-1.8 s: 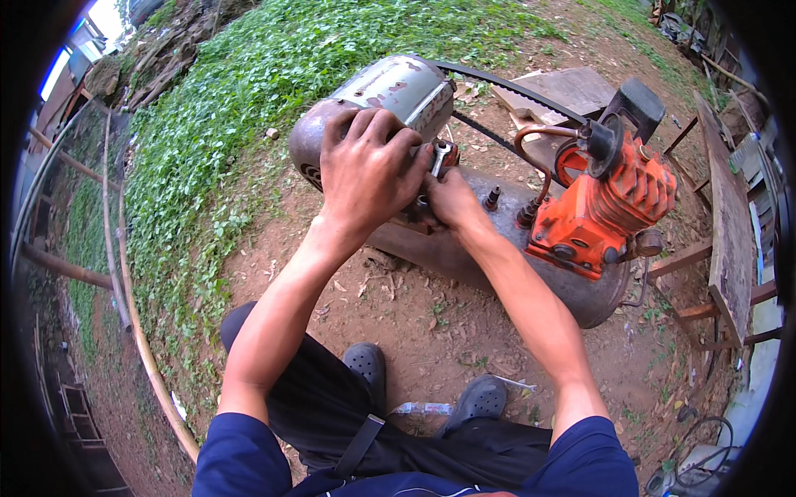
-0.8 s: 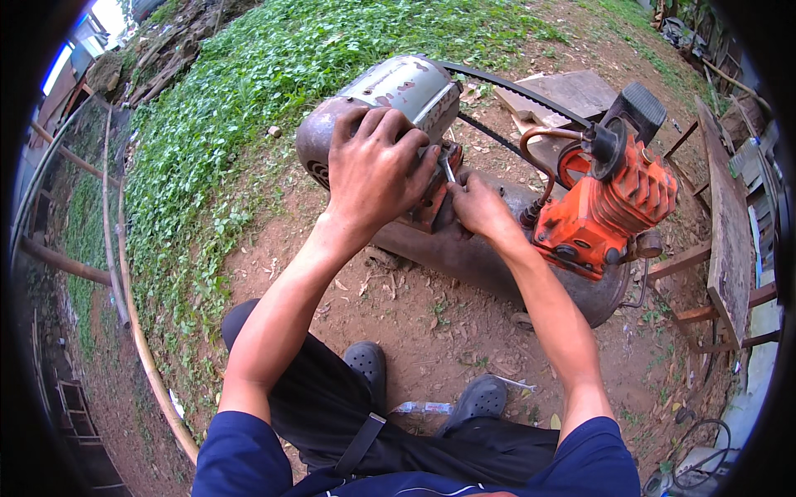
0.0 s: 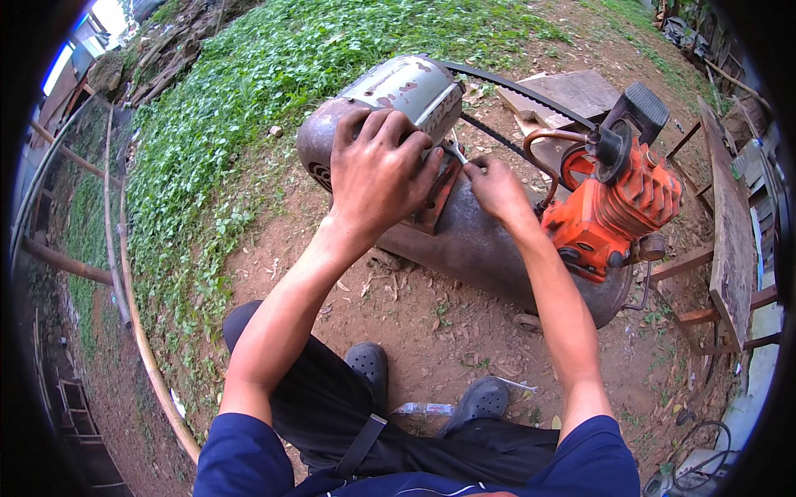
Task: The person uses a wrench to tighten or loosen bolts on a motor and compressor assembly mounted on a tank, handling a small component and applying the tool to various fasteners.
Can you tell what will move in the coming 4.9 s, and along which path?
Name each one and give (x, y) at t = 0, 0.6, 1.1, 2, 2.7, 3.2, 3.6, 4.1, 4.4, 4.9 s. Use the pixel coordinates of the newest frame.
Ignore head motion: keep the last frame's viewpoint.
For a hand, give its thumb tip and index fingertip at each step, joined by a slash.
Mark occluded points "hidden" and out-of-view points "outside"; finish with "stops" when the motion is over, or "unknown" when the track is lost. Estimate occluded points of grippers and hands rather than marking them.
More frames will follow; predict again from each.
silver combination wrench: (463, 159) (489, 139) (466, 169) (483, 144) (470, 160) (465, 167) (473, 153) (491, 128) (480, 163) (462, 171)
right hand: (469, 164)/(477, 169) (501, 142)/(505, 149) (467, 188)/(470, 177) (510, 155)/(508, 142) (485, 184)/(492, 174) (467, 193)/(479, 181) (494, 164)/(495, 161) (517, 145)/(520, 130) (501, 174)/(505, 167) (462, 188)/(472, 189)

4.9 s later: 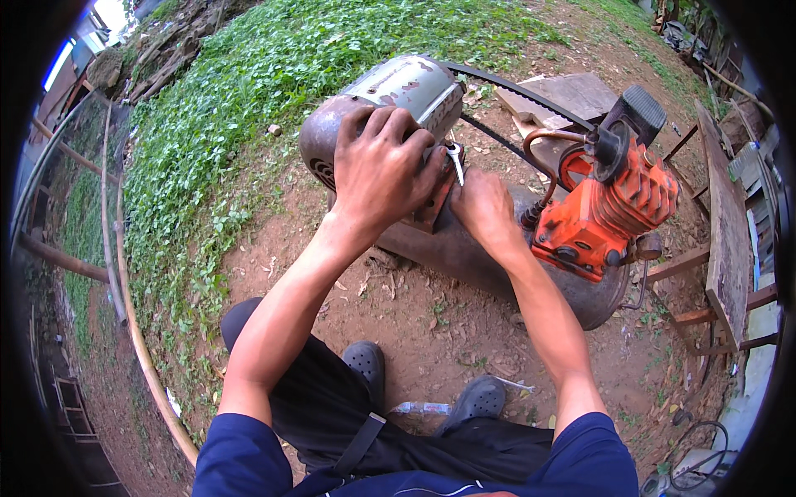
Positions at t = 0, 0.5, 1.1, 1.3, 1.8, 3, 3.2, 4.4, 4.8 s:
silver combination wrench: (459, 170) (445, 172) (460, 160) (479, 145) (471, 159) (486, 136) (472, 152) (479, 142) (465, 213)
right hand: (459, 187)/(468, 189) (433, 179)/(444, 175) (464, 173)/(466, 166) (504, 155)/(501, 146) (485, 180)/(489, 176) (511, 149)/(515, 141) (490, 169)/(498, 165) (500, 123)/(510, 132) (459, 177)/(500, 188)

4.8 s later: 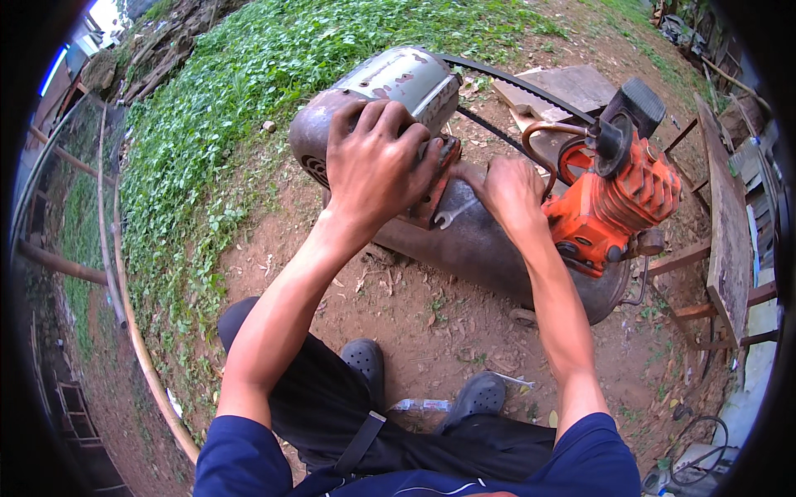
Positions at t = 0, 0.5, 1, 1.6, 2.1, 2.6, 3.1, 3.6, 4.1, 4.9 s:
silver combination wrench: (461, 209) (459, 179) (440, 174) (435, 167) (436, 165) (466, 146) (456, 158) (437, 170) (470, 144) (441, 171)
right hand: (455, 172)/(498, 182) (471, 189)/(485, 205) (438, 178)/(422, 193) (428, 168)/(415, 184) (429, 166)/(415, 182) (480, 147)/(486, 156) (474, 165)/(477, 153) (431, 181)/(435, 173) (492, 138)/(496, 139) (433, 177)/(432, 194)

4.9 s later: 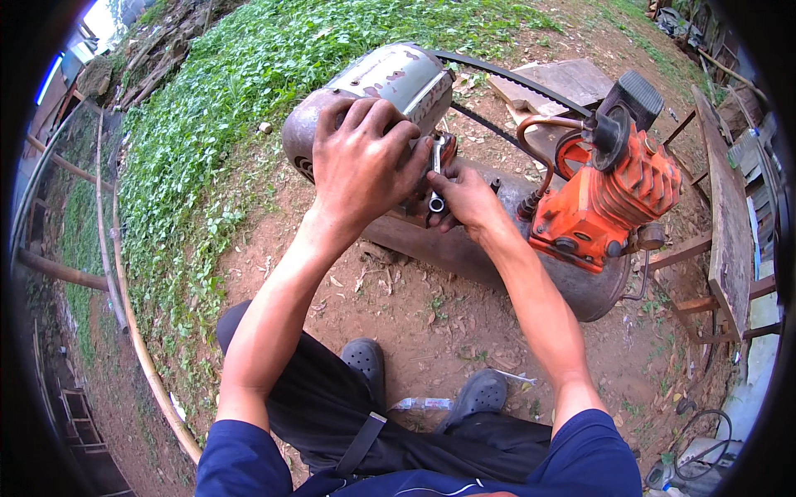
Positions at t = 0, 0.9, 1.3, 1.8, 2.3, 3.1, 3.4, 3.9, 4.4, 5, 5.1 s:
silver combination wrench: (437, 169) (465, 141) (465, 146) (450, 160) (469, 141) (433, 176) (433, 167) (457, 152) (460, 155) (430, 160) (430, 160)
right hand: (428, 174)/(429, 192) (486, 141)/(492, 141) (484, 149)/(490, 157) (459, 172)/(458, 173) (494, 150)/(494, 145) (429, 180)/(426, 191) (428, 169)/(425, 177) (466, 150)/(463, 154) (473, 157)/(466, 160) (416, 170)/(420, 156) (417, 171)/(419, 159)

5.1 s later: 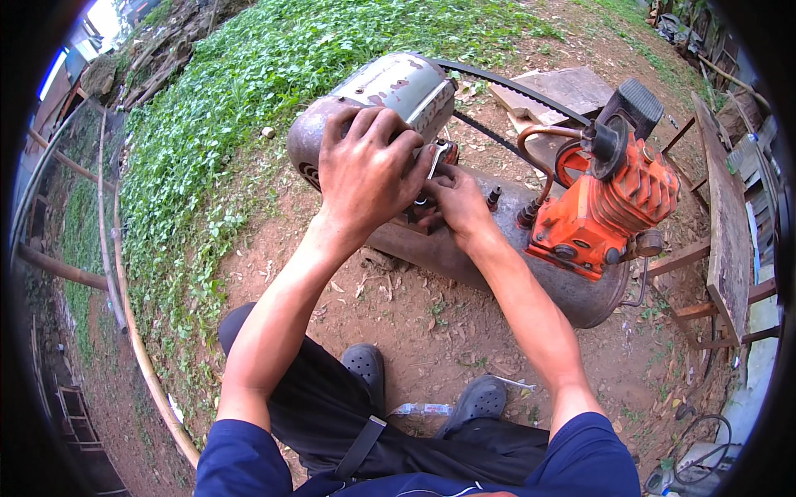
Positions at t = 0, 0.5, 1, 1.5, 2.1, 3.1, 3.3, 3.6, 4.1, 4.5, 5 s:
silver combination wrench: (433, 168) (469, 152) (461, 166) (367, 114) (401, 93) (408, 104) (405, 106) (407, 107) (406, 107) (404, 108) (414, 106)
left hand: (428, 151)/(412, 147) (429, 150)/(411, 147) (442, 174)/(433, 140) (376, 119)/(375, 121) (408, 102)/(400, 98) (413, 113)/(404, 109) stops
right hand: (420, 179)/(422, 166) (480, 152)/(476, 143) (448, 192)/(459, 161) (435, 158)/(443, 150) (443, 145)/(455, 141) (446, 148)/(448, 135) (442, 146)/(446, 135) (445, 145)/(443, 130) (442, 143)/(441, 131) (451, 133)/(448, 128) (455, 124)/(459, 137)

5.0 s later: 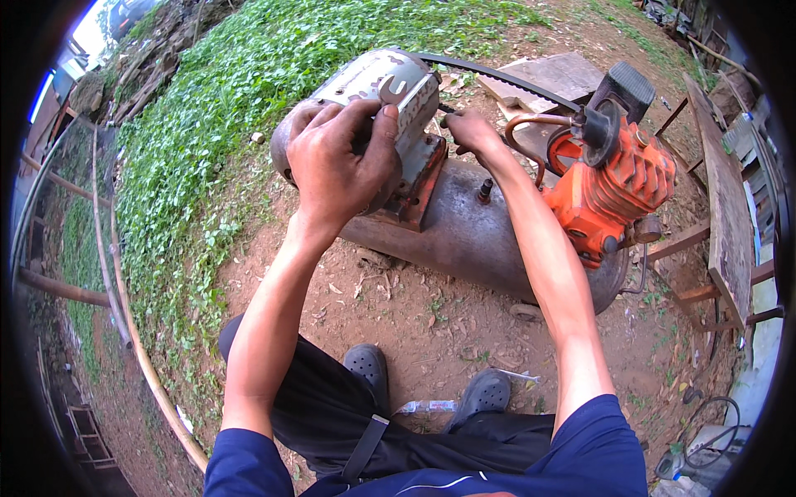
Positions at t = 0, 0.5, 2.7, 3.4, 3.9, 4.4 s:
silver combination wrench: (384, 106) (315, 158) (320, 241) (379, 299) (370, 260) (469, 178)
small dark metal nut: (430, 140) hidden hidden (385, 268) hidden hidden
left hand: (384, 116)/(377, 113) (298, 145)/(314, 142) (290, 206)/(315, 211) (381, 261)/(397, 273) (352, 231)/(372, 246) (331, 223)/(347, 220)
right hand: (435, 119)/(441, 131) (412, 132)/(426, 147) (436, 135)/(441, 127) (397, 272)/(396, 259) (375, 303)/(385, 309) (462, 192)/(448, 208)

